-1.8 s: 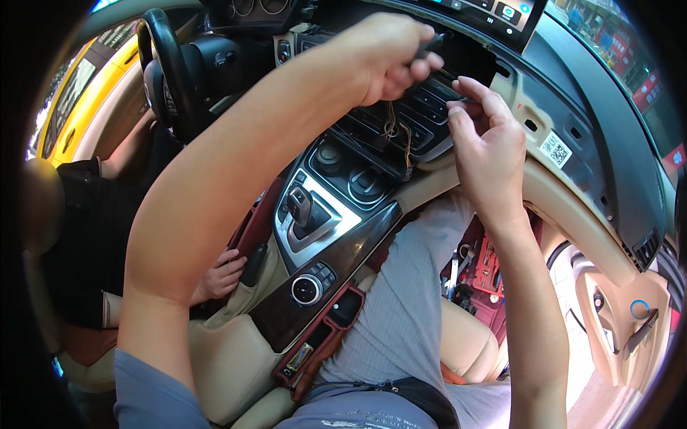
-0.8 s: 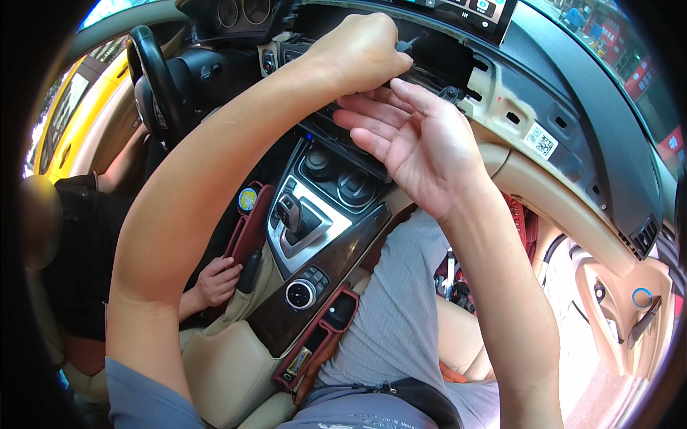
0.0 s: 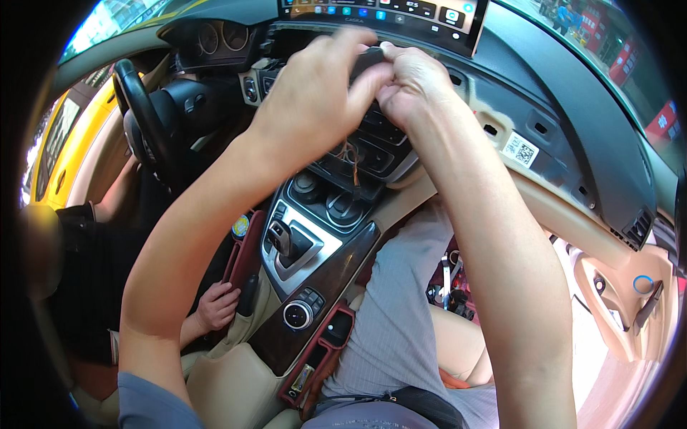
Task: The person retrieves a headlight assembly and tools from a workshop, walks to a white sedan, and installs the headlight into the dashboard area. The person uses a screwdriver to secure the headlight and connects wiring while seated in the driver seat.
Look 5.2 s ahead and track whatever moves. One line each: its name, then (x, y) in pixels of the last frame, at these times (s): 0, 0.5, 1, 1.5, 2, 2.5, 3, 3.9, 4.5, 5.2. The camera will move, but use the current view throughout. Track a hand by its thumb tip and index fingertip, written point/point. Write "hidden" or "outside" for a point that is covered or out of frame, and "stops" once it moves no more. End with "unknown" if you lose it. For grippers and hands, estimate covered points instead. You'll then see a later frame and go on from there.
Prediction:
black-handled screwdriver: (370, 57) (359, 70) (361, 69) (363, 68) (368, 65) (358, 65) (348, 63) (362, 73) (371, 74) hidden
left hand: (362, 60)/(361, 55) (337, 60)/(351, 59) (351, 66)/(356, 68) (373, 70)/(375, 60) (364, 71)/(353, 41) (349, 70)/(343, 48) (356, 73)/(349, 39) (362, 66)/(354, 90) (376, 57)/(383, 64) (390, 57)/(398, 59)
right hand: (383, 41)/(377, 42) (383, 50)/(377, 49) (388, 50)/(383, 49) (394, 46)/(380, 45) (391, 50)/(377, 51) (374, 46)/(362, 56) (361, 46)/(359, 57) (380, 73)/(386, 78) (317, 108)/(365, 78) (366, 82)/(376, 71)

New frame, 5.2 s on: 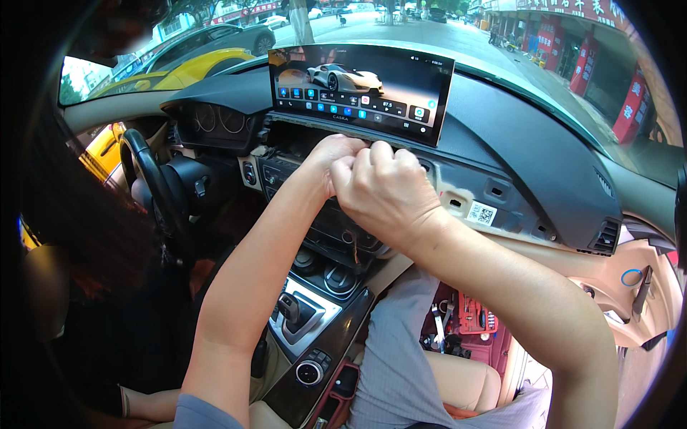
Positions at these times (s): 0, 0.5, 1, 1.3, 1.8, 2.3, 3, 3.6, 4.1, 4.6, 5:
black-handled screwdriver: hidden hidden hidden hidden (388, 162) (409, 163) (395, 167) (401, 172) (395, 174) (385, 178) (354, 168)
left hand: (370, 145)/(377, 146) (373, 156)/(376, 161) (374, 157)/(381, 157) (381, 158)/(388, 157) (389, 157)/(387, 167) (390, 184)/(390, 183) (378, 141)/(389, 151) (380, 146)/(379, 157) (367, 140)/(380, 134) (379, 145)/(383, 153) (368, 149)/(383, 146)
right hand: (355, 179)/(362, 169) (356, 184)/(361, 171) (371, 189)/(382, 177) (371, 177)/(380, 166) (378, 161)/(392, 156) (402, 160)/(406, 147) (388, 166)/(396, 157) (397, 172)/(402, 165) (390, 173)/(399, 165) (381, 180)/(387, 183) (348, 184)/(345, 182)

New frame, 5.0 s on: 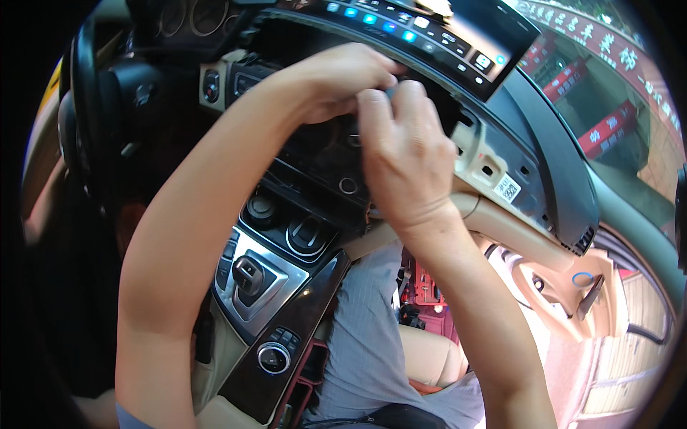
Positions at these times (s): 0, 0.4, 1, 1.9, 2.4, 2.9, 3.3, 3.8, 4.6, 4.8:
black-handled screwdriver: (390, 94) (371, 92) (345, 89) (355, 88) (372, 80) (365, 74) (370, 82) (355, 65) (363, 68) (362, 66)
left hand: (397, 80)/(409, 83) (365, 100)/(372, 58) (329, 100)/(327, 60) (343, 103)/(348, 72) (379, 93)/(354, 66) (376, 87)/(352, 57) (377, 92)/(364, 64) (362, 68)/(354, 44) (365, 59)/(343, 46) (364, 57)/(342, 40)
right hand: (373, 113)/(373, 109) (354, 92)/(364, 80) (380, 119)/(409, 92) (388, 113)/(411, 100) (390, 116)/(401, 105) (389, 104)/(384, 92) (406, 109)/(402, 77) (413, 115)/(408, 77) (403, 110)/(400, 75) (400, 108)/(399, 72)

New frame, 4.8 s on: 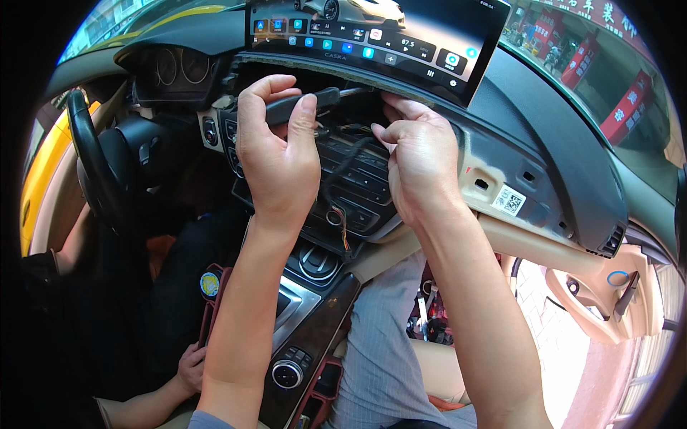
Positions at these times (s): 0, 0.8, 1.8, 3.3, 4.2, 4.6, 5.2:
black-handled screwdriver: (319, 101) (326, 102) (335, 109) (348, 106) (358, 105) (340, 112) (335, 117)
left hand: (316, 91)/(294, 78) (323, 103)/(307, 94) (333, 105)/(313, 108) (341, 122)/(320, 115) (351, 121)/(328, 125) (345, 131)/(329, 129) (339, 99)/(338, 135)

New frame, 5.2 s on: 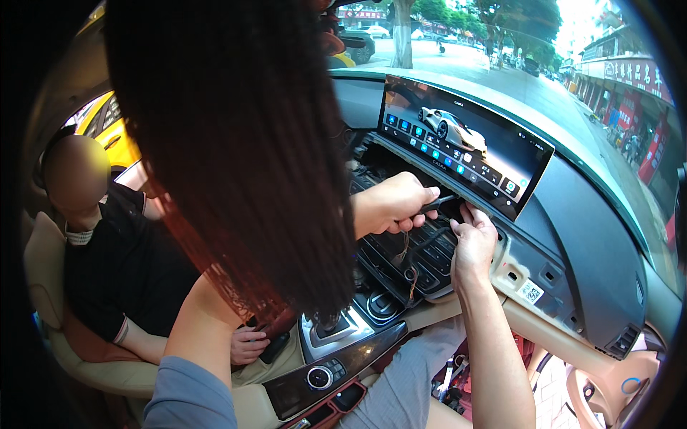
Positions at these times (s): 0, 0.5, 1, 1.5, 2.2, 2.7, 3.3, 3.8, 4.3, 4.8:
black-handled screwdriver: (429, 206) (437, 197) (441, 191) (431, 197) (431, 195) hidden hidden (460, 227) (470, 303) (478, 363)
left hand: (435, 194)/(428, 219) (429, 203)/(424, 187) (423, 201)/(429, 190) (436, 207)/(420, 196) (431, 200)/(425, 185) (435, 212)/(433, 196) (449, 231)/(440, 235) (453, 241)/(453, 239) (465, 209)/(464, 204) (455, 196)/(457, 198)
right hand: (455, 223)/(464, 195) (449, 222)/(460, 195) (448, 220)/(458, 196) (452, 221)/(459, 195) (456, 221)/(461, 192) (479, 283)/(471, 251) (495, 258)/(486, 234) (469, 242)/(468, 240) (482, 275)/(467, 283) (491, 342)/(475, 346)

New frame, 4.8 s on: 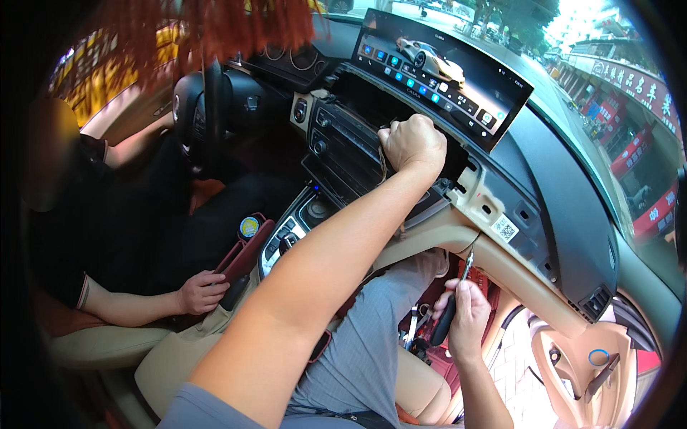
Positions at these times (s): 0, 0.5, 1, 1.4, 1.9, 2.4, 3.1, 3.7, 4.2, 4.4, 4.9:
black-handled screwdriver: (451, 305) (448, 316) (446, 326) (463, 293) (486, 203) (462, 168) (448, 165) (439, 175) (437, 182) (452, 168) (486, 195)

